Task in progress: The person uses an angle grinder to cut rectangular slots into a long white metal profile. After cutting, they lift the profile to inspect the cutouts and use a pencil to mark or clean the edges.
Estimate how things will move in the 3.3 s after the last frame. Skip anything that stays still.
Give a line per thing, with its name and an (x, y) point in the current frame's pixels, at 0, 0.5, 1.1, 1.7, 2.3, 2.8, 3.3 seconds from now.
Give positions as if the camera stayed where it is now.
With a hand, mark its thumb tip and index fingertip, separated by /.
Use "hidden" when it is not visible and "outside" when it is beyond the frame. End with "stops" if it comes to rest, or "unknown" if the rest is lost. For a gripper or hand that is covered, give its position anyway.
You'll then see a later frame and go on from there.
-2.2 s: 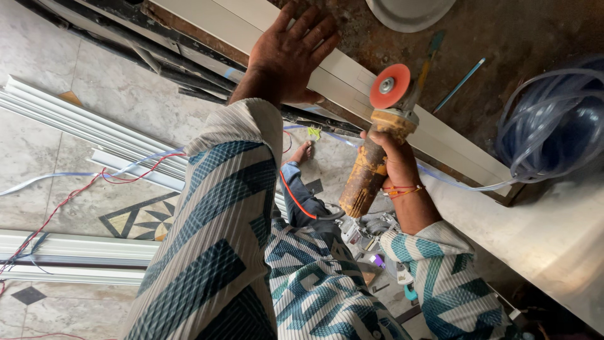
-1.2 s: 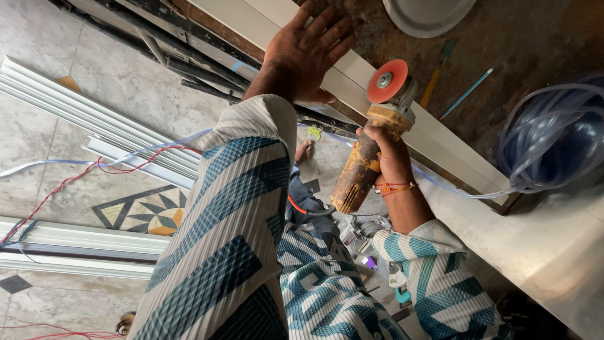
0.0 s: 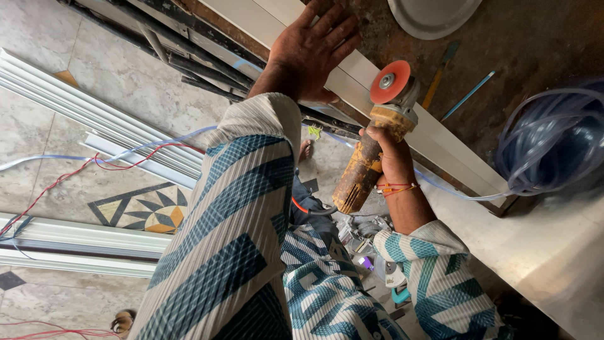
yellow angle grinder with red disc: (376, 139) (376, 137) (375, 137) (398, 149) (406, 181) (400, 177) (397, 178)
left hand: (334, 95)/(366, 24) (337, 94)/(373, 13) (334, 94)/(369, 17) (341, 99)/(374, 24) (350, 106)/(384, 32) stops
right hand: (371, 124)/(371, 115) (372, 127)/(370, 119) (369, 125)/(369, 117) (392, 140)/(392, 129) (401, 171)/(397, 161) (395, 169)/(390, 163) (392, 170)/(388, 164)

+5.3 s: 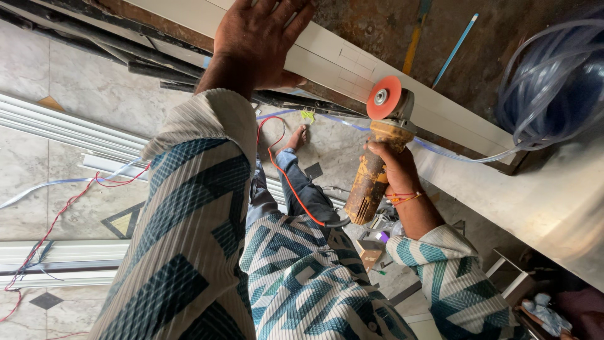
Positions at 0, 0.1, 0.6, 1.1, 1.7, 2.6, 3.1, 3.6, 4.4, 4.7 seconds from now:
yellow angle grinder with red disc: (380, 151) (383, 150) (358, 146) (351, 141) (348, 141) (348, 138) (348, 138) (353, 139) (535, 185) (538, 118)
right hand: (372, 142)/(371, 133) (375, 144)/(374, 134) (350, 140)/(349, 131) (340, 131)/(339, 126) (339, 133)/(338, 128) (337, 128)/(336, 123) (337, 127)/(337, 123) (347, 133)/(346, 127) (532, 193)/(520, 159) (534, 129)/(515, 102)

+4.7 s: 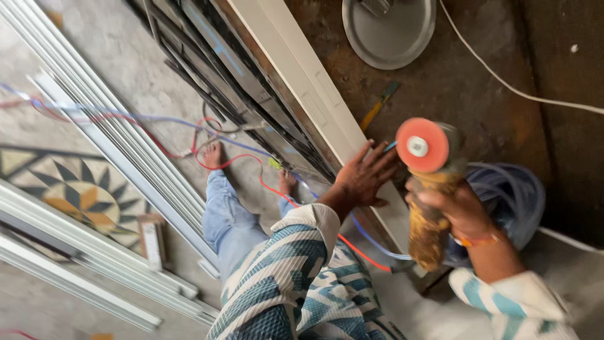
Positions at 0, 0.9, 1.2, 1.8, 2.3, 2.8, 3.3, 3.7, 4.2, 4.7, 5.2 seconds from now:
yellow angle grinder with red disc: (431, 192) (382, 138) (380, 140) (378, 141) (379, 139) (380, 137) (379, 137) (379, 138) (379, 138) (378, 134) (375, 131)
left hand: (385, 203)/(399, 161) (395, 166)/(395, 150) (394, 166)/(395, 151) (391, 164)/(393, 149) (395, 165)/(396, 150) (384, 164)/(385, 148) (387, 166)/(389, 150) (395, 166)/(397, 149) (394, 168)/(395, 150) unknown
right hand: (426, 197)/(419, 174) (370, 142)/(367, 134) (368, 143)/(365, 136) (367, 144)/(364, 138) (367, 142)/(364, 136) (368, 140)/(367, 137) (368, 141)/(366, 137) (368, 141)/(367, 138) (367, 141)/(366, 137) (367, 138)/(366, 132) (364, 135)/(363, 129)

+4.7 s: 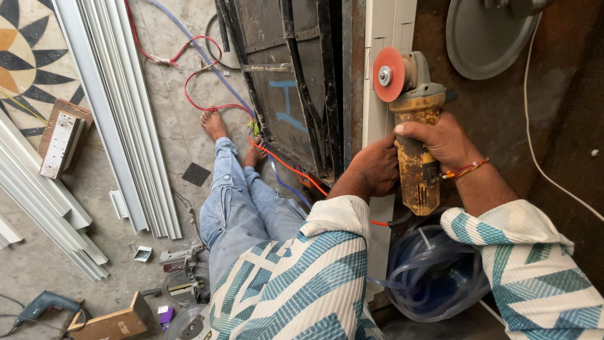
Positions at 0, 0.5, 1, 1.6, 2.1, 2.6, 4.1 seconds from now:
yellow angle grinder with red disc: (415, 129) (415, 125) (415, 119) (415, 110) (416, 107) (428, 126) (425, 126)
right hand: (404, 127)/(400, 123) (403, 122)/(399, 118) (402, 117)/(401, 115) (403, 109)/(401, 108) (403, 105)/(401, 104) (415, 123)/(412, 116) (414, 124)/(410, 115)

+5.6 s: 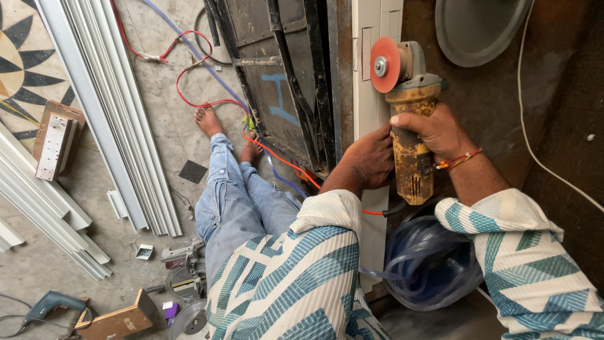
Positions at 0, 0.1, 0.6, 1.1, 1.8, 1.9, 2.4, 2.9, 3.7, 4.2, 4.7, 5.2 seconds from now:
yellow angle grinder with red disc: (411, 120) (411, 120) (410, 121) (412, 115) (411, 108) (410, 107) (410, 104) (410, 104) (416, 111) (420, 130) (422, 105) (420, 97)
right hand: (399, 118)/(396, 111) (399, 118)/(396, 111) (399, 120)/(395, 112) (400, 115)/(397, 107) (398, 107)/(397, 98) (398, 106)/(396, 96) (396, 103)/(396, 96) (397, 103)/(396, 96) (407, 111)/(401, 103) (412, 125)/(404, 117) (409, 121)/(406, 115) (418, 119)/(409, 116)

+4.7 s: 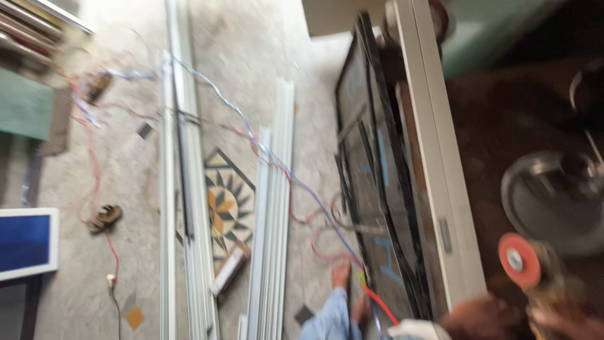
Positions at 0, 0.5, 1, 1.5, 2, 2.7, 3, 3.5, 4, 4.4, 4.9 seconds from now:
yellow angle grinder with red disc: (547, 293) (542, 284) (553, 315) (538, 300) stops
left hand: outside/(513, 336) outside/(535, 323) outside/(531, 332) outside/(532, 337) outside/(532, 336) outside/(534, 338) outside/(534, 337) outside/(532, 337) outside/(529, 339) outside/(529, 339) outside/(534, 336)
right hand: (533, 307)/(531, 301) (545, 307)/(536, 302) (532, 307)/(526, 296) (522, 293)/(521, 283) stops

